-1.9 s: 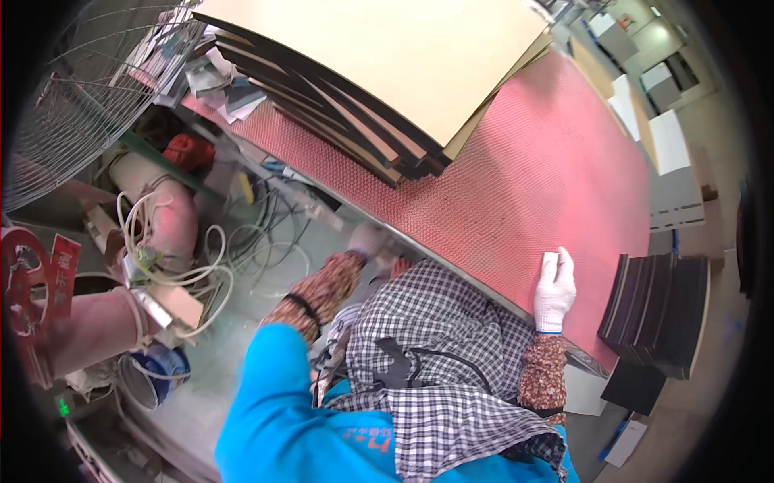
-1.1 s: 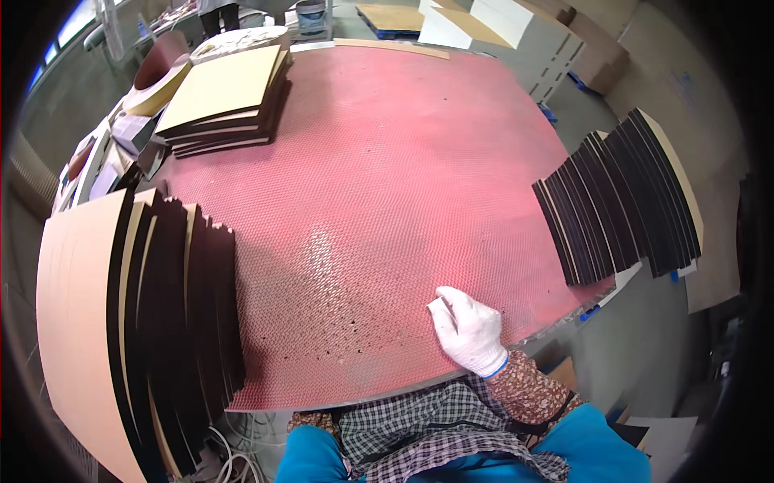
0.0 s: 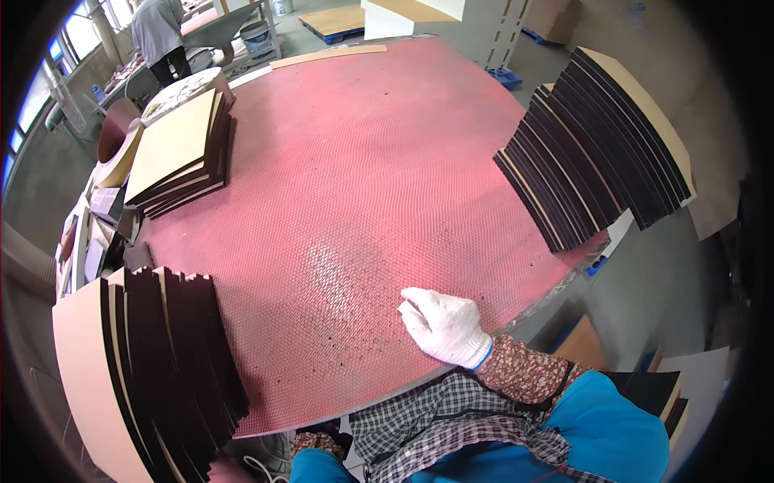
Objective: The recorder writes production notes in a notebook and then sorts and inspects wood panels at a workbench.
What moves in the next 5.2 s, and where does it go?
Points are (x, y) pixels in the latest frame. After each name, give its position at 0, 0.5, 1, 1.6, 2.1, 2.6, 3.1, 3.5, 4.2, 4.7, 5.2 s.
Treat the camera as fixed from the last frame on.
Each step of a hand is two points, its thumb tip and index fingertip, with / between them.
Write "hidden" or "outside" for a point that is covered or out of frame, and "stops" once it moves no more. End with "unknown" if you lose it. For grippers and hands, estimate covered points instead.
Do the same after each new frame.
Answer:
folded white grid-paper notebook: hidden (326, 408) (312, 464) (393, 437) (372, 431) (368, 435) (368, 429) (365, 438) (406, 407) (415, 400) (415, 400)
black ballpoint pen: hidden hidden (307, 465) (386, 404) (438, 414) (407, 428) (414, 425) (424, 434) (453, 416) (440, 404) (444, 392)
left hand: (309, 394)/(300, 391) (313, 405)/(310, 396) outside (386, 430)/(381, 435) (377, 452)/(381, 449) (383, 450)/(386, 458) (356, 439)/(348, 425) (351, 444)/(351, 435) (401, 425)/(401, 415) (406, 414)/(406, 408) (409, 416)/(408, 406)
right hand: (406, 312)/(405, 291) (413, 293)/(416, 271) (422, 279)/(432, 257) (405, 410)/(382, 403) (424, 423)/(424, 420) (397, 448)/(391, 427) (405, 440)/(394, 425) (413, 448)/(402, 436) (438, 426)/(432, 417) (447, 397)/(433, 395) (448, 392)/(434, 386)

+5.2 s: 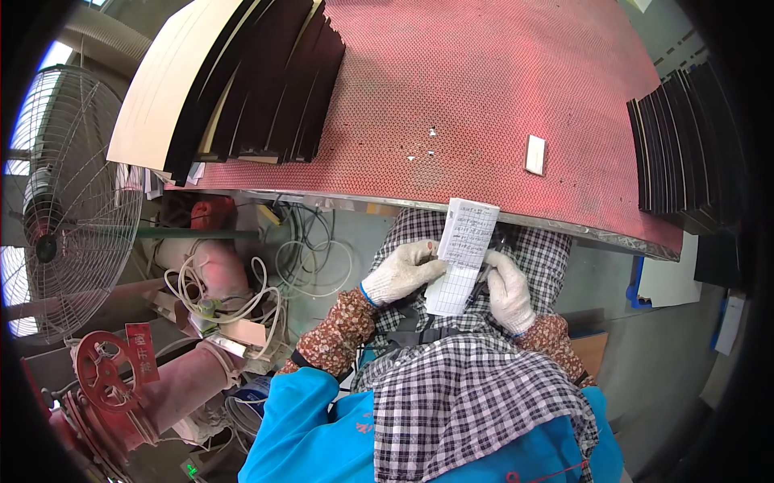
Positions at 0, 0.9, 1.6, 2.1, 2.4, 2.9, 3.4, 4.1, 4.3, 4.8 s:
folded white grid-paper notebook: (460, 256) (454, 256) (455, 256) (456, 256) (457, 254) (454, 204) (473, 161) stops
black ballpoint pen: (487, 268) (503, 260) (530, 266) (546, 258) (551, 223) (538, 184) (567, 194) (505, 278) (494, 321) (545, 210)
left hand: (448, 264)/(450, 259) (441, 269)/(446, 259) (442, 268)/(446, 260) (443, 270)/(446, 261) (442, 270)/(446, 259) (440, 222)/(421, 173) (455, 174)/(449, 130) (470, 185)/(486, 158) stops
right hand: (491, 270)/(483, 256) (486, 277)/(488, 266) (522, 275)/(516, 266) (538, 265)/(540, 245) (540, 223)/(551, 202) (521, 180)/(533, 160) (552, 165)/(540, 150) (497, 272)/(491, 256) (494, 311)/(476, 303) (516, 193)/(522, 185)

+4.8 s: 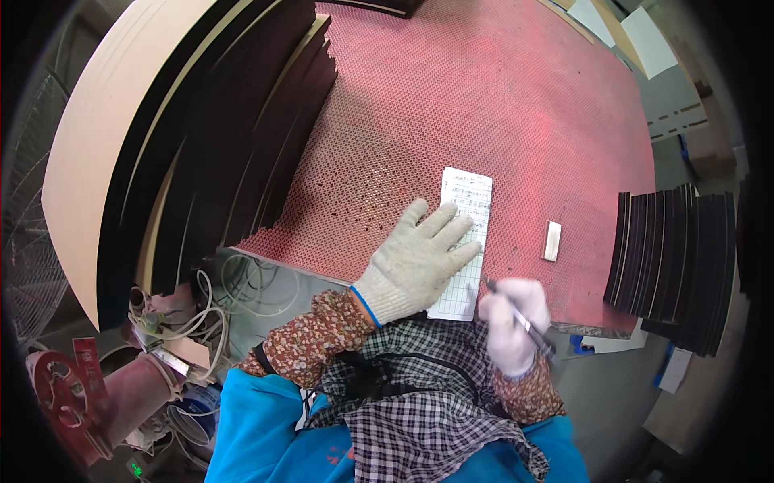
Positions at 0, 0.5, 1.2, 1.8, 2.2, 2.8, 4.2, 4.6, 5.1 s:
black ballpoint pen: (519, 316) (511, 278) (447, 407) (518, 293) (507, 280) stops
right hand: (494, 294)/(502, 285) (488, 253)/(492, 246) (428, 399)/(435, 388) (494, 265)/(504, 258) (486, 255)/(495, 249) (482, 251)/(486, 245) stops

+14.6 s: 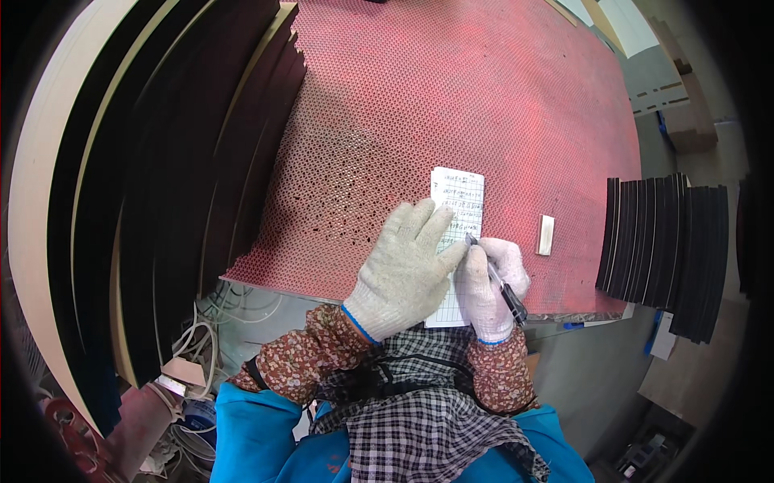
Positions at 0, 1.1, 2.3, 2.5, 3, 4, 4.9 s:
black ballpoint pen: (498, 279) (497, 279) (498, 279) (498, 279) (500, 281) (504, 264) (503, 273)
left hand: (440, 269)/(462, 240) (437, 271)/(458, 242) (437, 272)/(458, 243) (437, 272)/(458, 243) (436, 270)/(460, 241) outside outside
right hand: (473, 249)/(478, 245) (472, 248)/(477, 246) (471, 249)/(476, 247) (472, 249)/(476, 247) (473, 250)/(480, 246) (485, 235)/(484, 220) (486, 241)/(489, 226)

